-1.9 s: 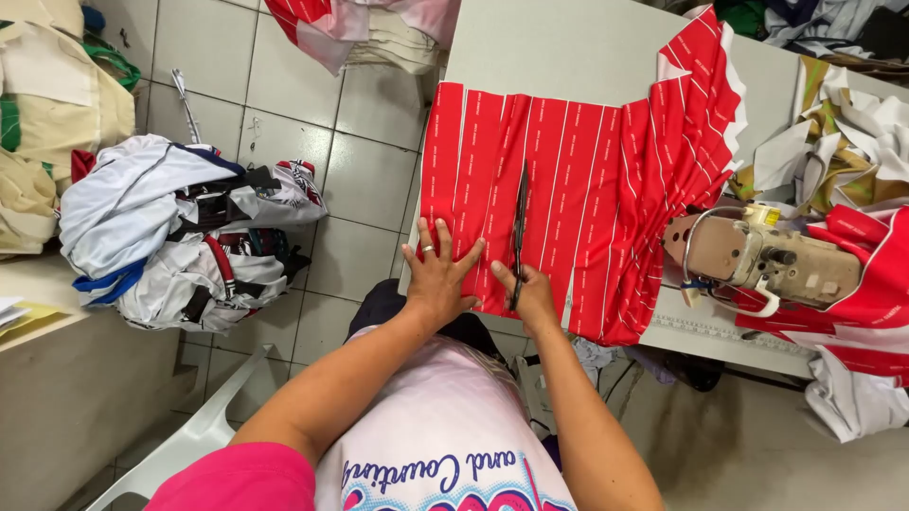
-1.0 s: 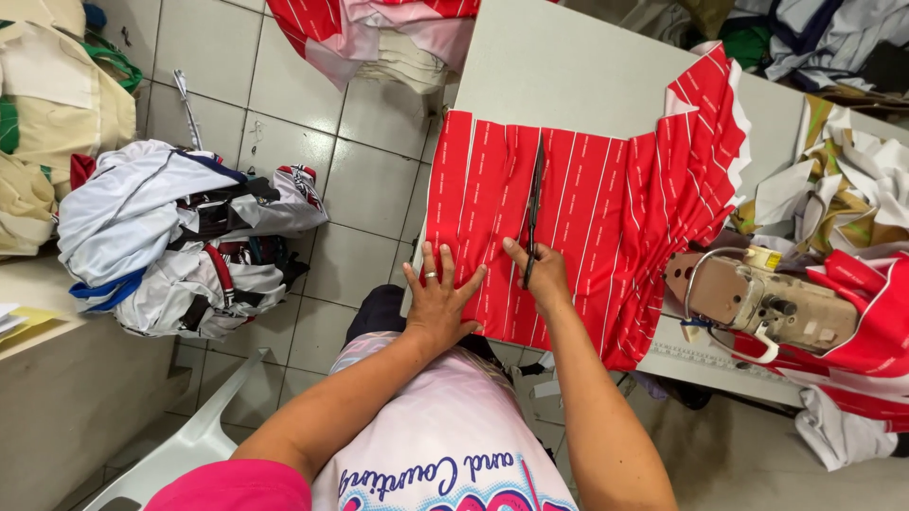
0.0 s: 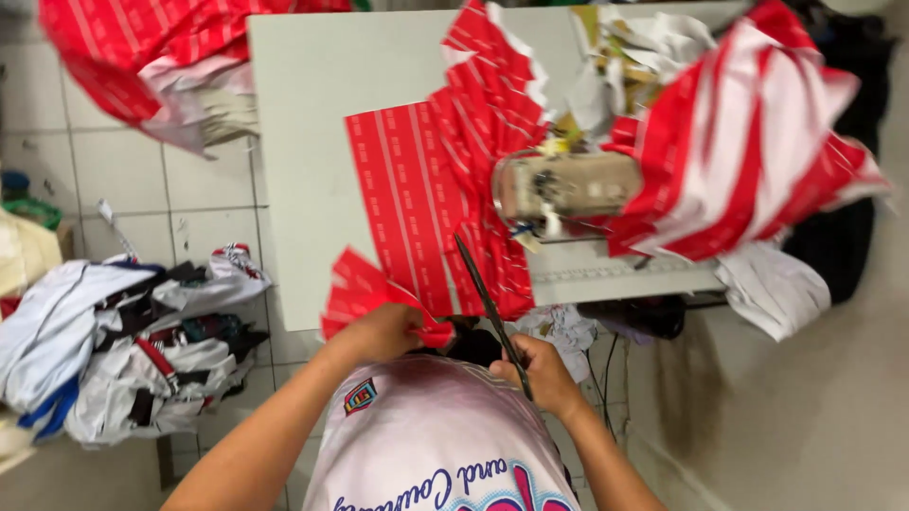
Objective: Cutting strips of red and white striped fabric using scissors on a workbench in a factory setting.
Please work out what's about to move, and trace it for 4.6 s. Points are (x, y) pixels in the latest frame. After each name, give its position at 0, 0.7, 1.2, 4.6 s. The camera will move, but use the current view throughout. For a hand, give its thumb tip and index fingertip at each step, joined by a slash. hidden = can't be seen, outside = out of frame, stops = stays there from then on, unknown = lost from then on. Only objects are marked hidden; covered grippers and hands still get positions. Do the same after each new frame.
black scissors: (494, 319) (759, 425) hidden (480, 311)
bunch of red fabric strips: (376, 301) (863, 217) (806, 140) hidden
left hand: (420, 344)/(424, 333) outside (447, 180)/(429, 161) (357, 190)/(354, 171)
right hand: (487, 365)/(504, 366) (714, 452)/(693, 455) (556, 379)/(569, 386) (477, 353)/(487, 357)

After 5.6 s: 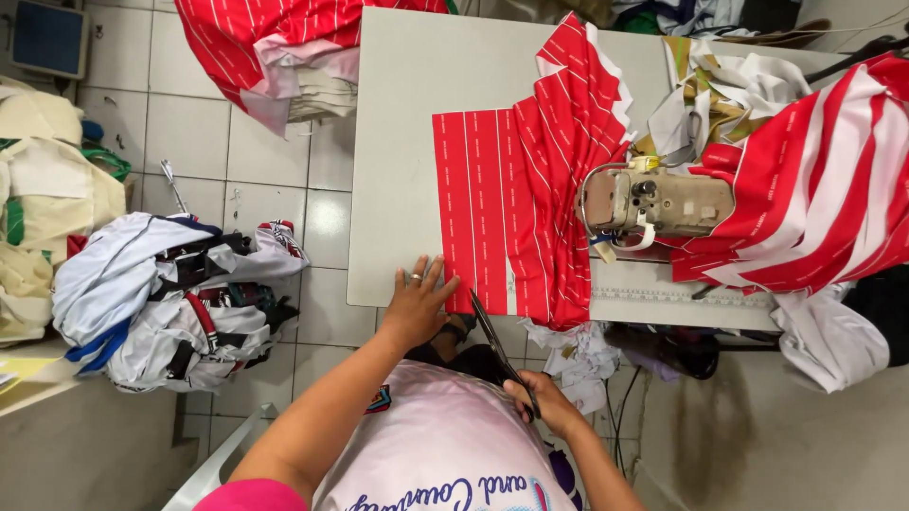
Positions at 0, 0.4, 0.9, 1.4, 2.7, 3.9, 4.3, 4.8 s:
black scissors: (501, 355) (482, 323) (483, 307) (485, 275) (477, 205) (540, 352) (512, 302) (510, 270)
left hand: (447, 318)/(457, 278) (444, 322)/(457, 282) (441, 323)/(457, 284) (441, 321)/(456, 283) (444, 308)/(459, 287) (467, 306)/(490, 280) (461, 317)/(484, 286) (461, 316)/(485, 285)
right hand: (503, 384)/(516, 397) (470, 351)/(479, 365) (468, 330)/(479, 348) (467, 300)/(482, 319) (456, 230)/(476, 248) (537, 380)/(554, 395) (494, 327)/(509, 346) (489, 301)/(507, 320)

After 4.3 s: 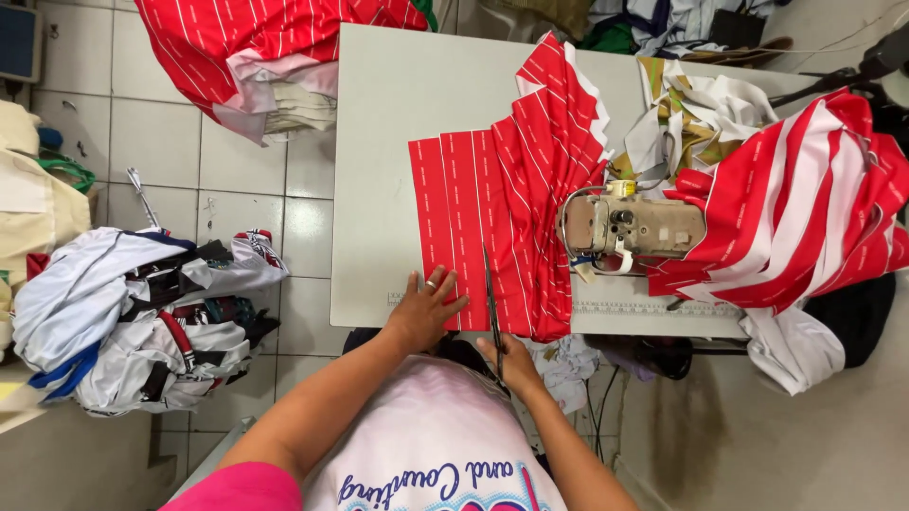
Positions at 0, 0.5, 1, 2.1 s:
black scissors: (493, 315) (490, 284) (491, 257) (483, 197)
left hand: (443, 331)/(465, 299) (443, 331)/(466, 299) (443, 328)/(466, 297) (439, 304)/(464, 298)
right hand: (476, 341)/(491, 358) (470, 315)/(488, 332) (473, 283)/(491, 300) (458, 219)/(481, 238)

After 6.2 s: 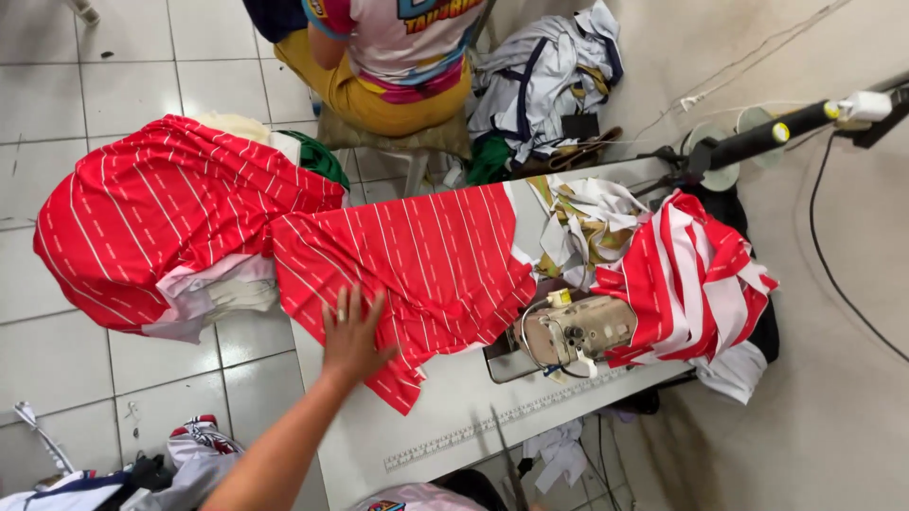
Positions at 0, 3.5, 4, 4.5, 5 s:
black scissors: (510, 466) hidden hidden outside outside
red fabric sheet with white stripes: (405, 277) (432, 316) stops
left hand: (396, 349)/(379, 294) (230, 490)/(222, 455) (358, 501)/(351, 469) outside (379, 510)/(389, 465)

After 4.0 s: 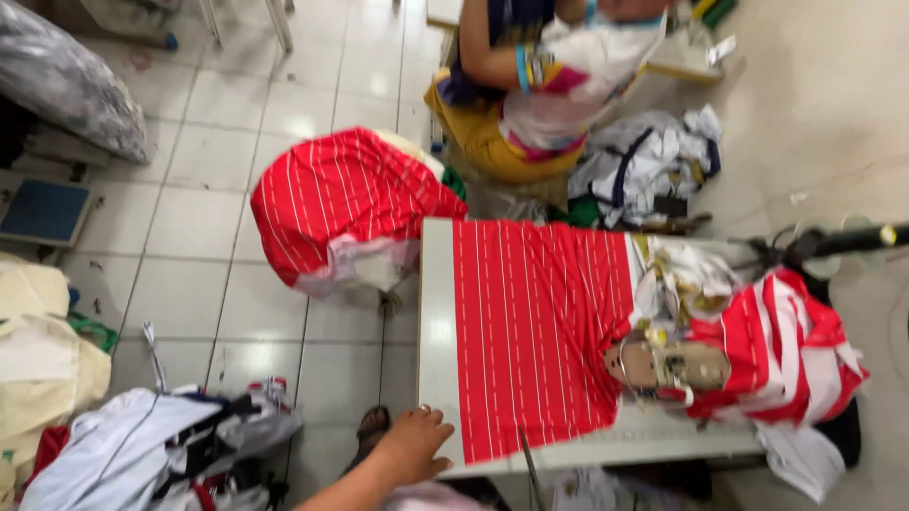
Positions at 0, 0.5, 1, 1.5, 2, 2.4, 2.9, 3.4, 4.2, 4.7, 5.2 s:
black scissors: hidden outside outside outside outside outside (457, 498) (459, 466) (467, 399) (470, 359) (470, 327)
left hand: (448, 466)/(445, 437) outside/(406, 480) (454, 487)/(468, 450) (441, 501)/(450, 449) (438, 504)/(448, 451) outside/(441, 461) outside/(441, 464) outside/(442, 464) (419, 501)/(436, 464) (420, 480)/(434, 467) (413, 478)/(426, 470)

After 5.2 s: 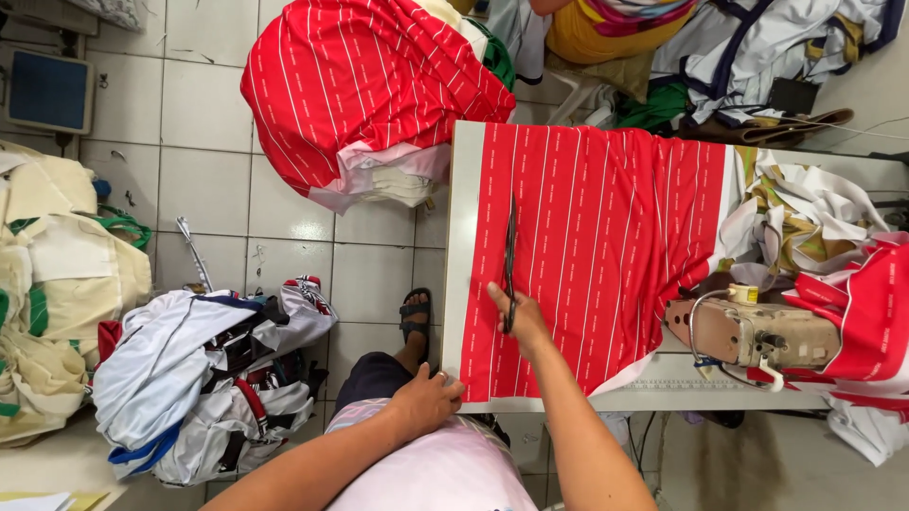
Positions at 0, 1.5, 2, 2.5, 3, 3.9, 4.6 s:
black scissors: (510, 267) (509, 424) (517, 402) (525, 391) (531, 376) (532, 365) (533, 356)
left hand: (440, 412)/(454, 403) (471, 442)/(494, 399) (471, 443)/(495, 401) (470, 445)/(495, 405) (471, 439)/(497, 400) (480, 399)/(506, 363) (479, 398)/(504, 363)
right hand: (491, 286)/(494, 302) (483, 456)/(501, 468) (492, 434)/(506, 448) (500, 412)/(512, 434) (511, 397)/(519, 416) (513, 389)/(523, 408) (511, 380)/(530, 401)

